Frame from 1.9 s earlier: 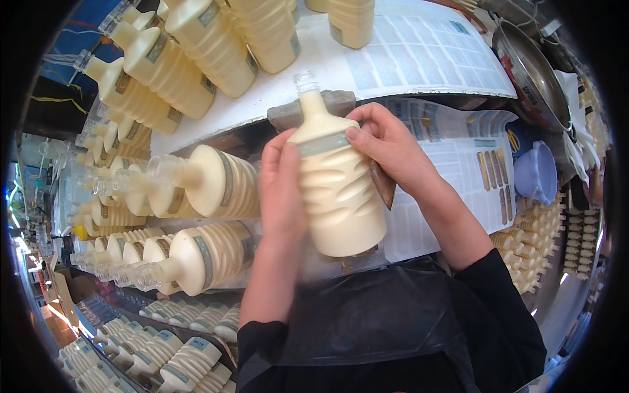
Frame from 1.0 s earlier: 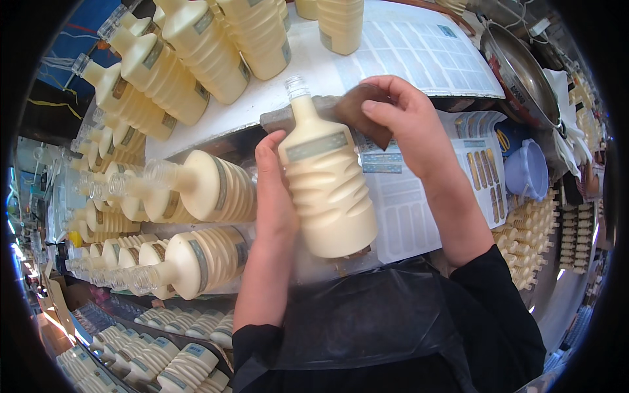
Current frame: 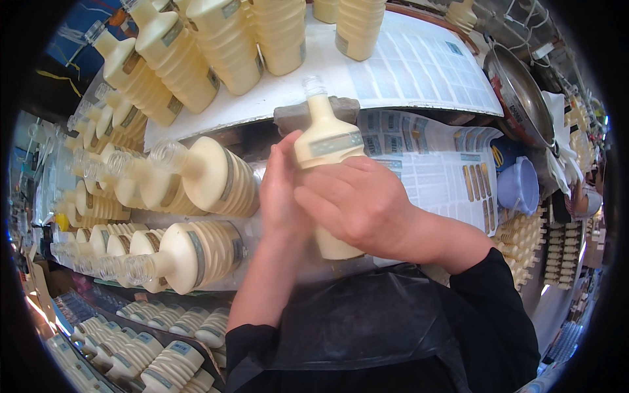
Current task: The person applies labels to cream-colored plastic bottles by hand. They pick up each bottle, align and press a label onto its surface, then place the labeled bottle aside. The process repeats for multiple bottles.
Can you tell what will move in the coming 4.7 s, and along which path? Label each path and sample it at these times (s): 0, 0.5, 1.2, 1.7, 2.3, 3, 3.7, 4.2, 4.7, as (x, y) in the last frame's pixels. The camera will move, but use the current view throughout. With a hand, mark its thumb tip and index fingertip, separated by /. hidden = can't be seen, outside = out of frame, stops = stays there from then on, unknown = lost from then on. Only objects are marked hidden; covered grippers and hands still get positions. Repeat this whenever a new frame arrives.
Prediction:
cream ribbed bottle: (332, 165) (336, 185) (332, 182) (331, 179) (340, 182) (330, 181) (326, 201) (321, 185) (320, 184)
brown scraper card: (313, 173) (332, 104) (365, 106) (329, 107) (344, 106) (357, 109) (424, 91) (453, 86) (448, 100)
blue barcode label: (453, 48) (453, 48) (453, 48) (453, 48) (453, 48) (453, 48) (453, 48) (453, 48) (440, 55)
left hand: (272, 147)/(299, 132) (266, 145)/(301, 131) (293, 147)/(296, 133) (345, 179)/(293, 138) (318, 143)/(300, 132) (287, 143)/(308, 135) (286, 141)/(298, 130) (323, 215)/(281, 166) (323, 219)/(278, 171)
right hand: (322, 206)/(316, 196) (343, 93)/(342, 68) (372, 102)/(376, 79) (340, 104)/(340, 79) (352, 104)/(350, 80) (366, 107)/(367, 86) (292, 123)/(291, 104) (456, 63)/(451, 69) (451, 72)/(445, 71)

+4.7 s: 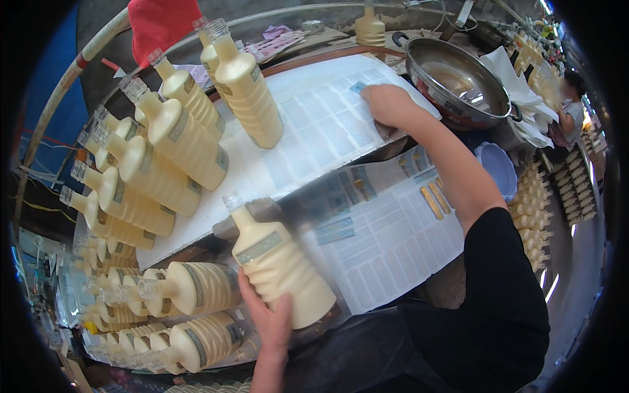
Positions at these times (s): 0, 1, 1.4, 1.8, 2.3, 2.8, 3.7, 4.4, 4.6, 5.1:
brown scraper card: (384, 129) hidden hidden (348, 309) (347, 311) (351, 306) (348, 309) (324, 317) (315, 320) (309, 321)
blue barcode label: (359, 88) (298, 314) (301, 305) (302, 299) (302, 299) (302, 300) (301, 300) (295, 311) (302, 296) (302, 294)
left hand: (287, 296)/(241, 266) (283, 310)/(255, 282) (285, 298)/(259, 280) (291, 299)/(257, 281) (292, 300)/(258, 281) (291, 303)/(257, 281) (298, 303)/(258, 282) (283, 303)/(258, 281) (269, 300)/(260, 278) (285, 293)/(259, 278)
right hand: (375, 100)/(371, 101) (330, 308)/(323, 308) (339, 306)/(329, 302) (309, 291)/(318, 251) (308, 292)/(318, 255) (310, 288)/(316, 254) (308, 291)/(316, 255) (316, 310)/(302, 313) (324, 313)/(313, 313) (328, 314)/(321, 317)

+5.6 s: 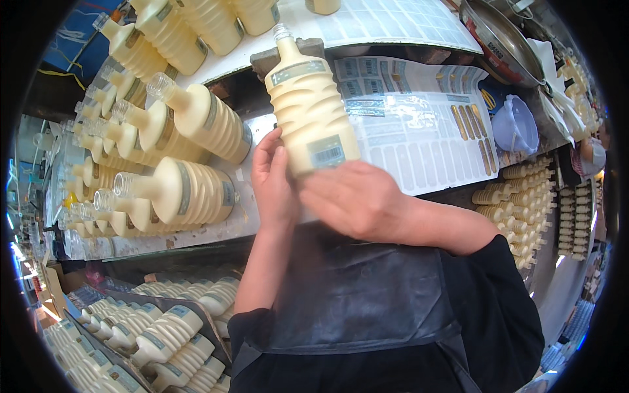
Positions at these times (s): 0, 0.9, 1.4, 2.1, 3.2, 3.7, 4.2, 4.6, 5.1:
brown scraper card: (338, 155) (351, 121) (318, 149) (320, 164) (304, 74) (332, 68) (355, 101) (374, 163) (514, 84)
blue barcode label: (326, 151) (326, 155) (325, 152) (324, 148) (340, 152) (333, 159) (336, 154) hidden hidden
left hand: (281, 148)/(280, 130) (301, 143)/(272, 129) (287, 144)/(276, 130) (278, 153)/(276, 136) (338, 178)/(284, 134) (325, 177)/(279, 137) (315, 176)/(283, 147) (326, 167)/(296, 131) (319, 173)/(291, 130)
right hand: (329, 203)/(319, 193) (355, 130)/(352, 111) (336, 180)/(323, 166) (331, 171)/(328, 158) (317, 62)/(320, 50) (330, 73)/(328, 58) (351, 70)/(341, 69) (347, 116)/(342, 106) (525, 62)/(527, 62)

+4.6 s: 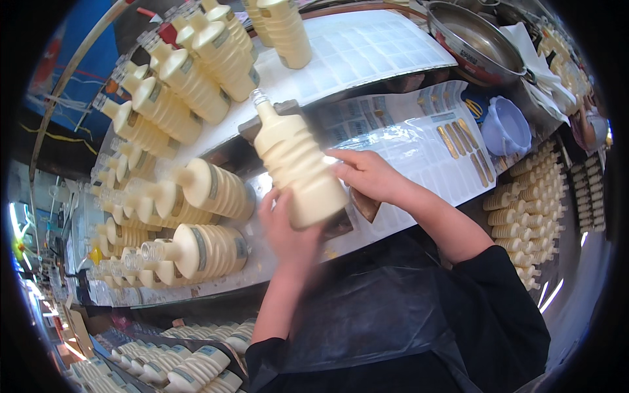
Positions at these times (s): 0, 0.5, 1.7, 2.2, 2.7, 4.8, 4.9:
brown scraper card: (365, 204) (495, 84) (492, 142) hidden hidden (345, 159) (344, 164)
gold strip label: (447, 142) (447, 142) (447, 142) (442, 154) (450, 183) (283, 145) (283, 145)
left hand: (322, 215)/(289, 189) (316, 220)/(285, 188) (324, 214)/(289, 188) (376, 212)/(384, 198) (390, 195)/(394, 182) (271, 143)/(257, 137) (270, 143)/(257, 137)
right hand: (332, 167)/(329, 156) (500, 57)/(503, 55) (463, 113)/(461, 114) (453, 193)/(449, 172) (455, 210)/(456, 197) (305, 125)/(305, 124) (302, 128)/(303, 125)

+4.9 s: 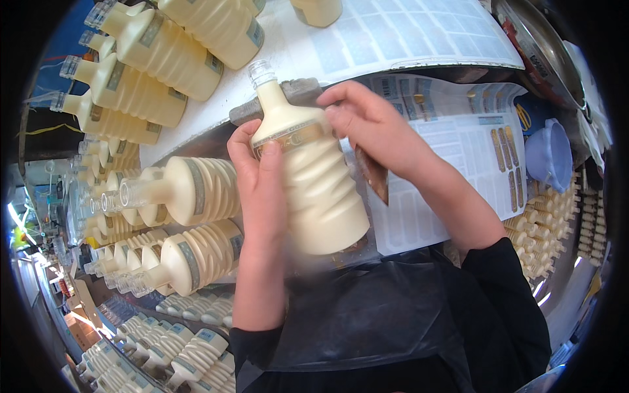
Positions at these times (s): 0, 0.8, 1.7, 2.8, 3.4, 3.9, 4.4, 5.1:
brown scraper card: (372, 174) (367, 179) (367, 178) (364, 186) (360, 186) (360, 185) (370, 145) (344, 128)
left hand: (274, 138)/(257, 122) (279, 136)/(259, 123) (275, 137)/(257, 123) (283, 131)/(263, 120) (284, 132)/(264, 121) (284, 132)/(264, 120) (275, 131)/(263, 119) (254, 139)/(265, 121)
right hand: (322, 118)/(323, 109) (317, 119)/(312, 114) (315, 120)/(313, 115) (306, 131)/(317, 113) (303, 131)/(319, 115) (304, 131)/(318, 115) (351, 82)/(334, 101) (350, 138)/(347, 119)

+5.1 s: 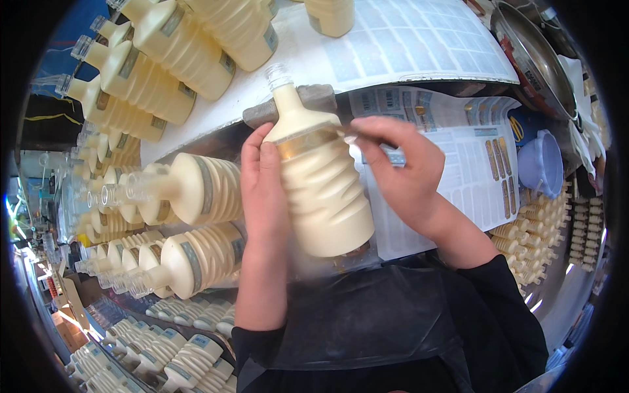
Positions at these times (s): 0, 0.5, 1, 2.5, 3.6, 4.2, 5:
brown scraper card: (354, 135) (364, 181) (365, 184) (363, 184) (366, 184) (328, 142) (290, 152)
left hand: (265, 142)/(274, 125) (264, 145)/(275, 125) (274, 139)/(281, 126) (281, 137)/(284, 132) (262, 140)/(281, 130) (268, 143)/(271, 129) (253, 150)/(275, 127)
right hand: (358, 144)/(358, 126) (330, 125)/(327, 119) (322, 133)/(328, 123) (323, 138)/(334, 116) (326, 127)/(318, 125) (345, 131)/(338, 104) (315, 198)/(288, 177)

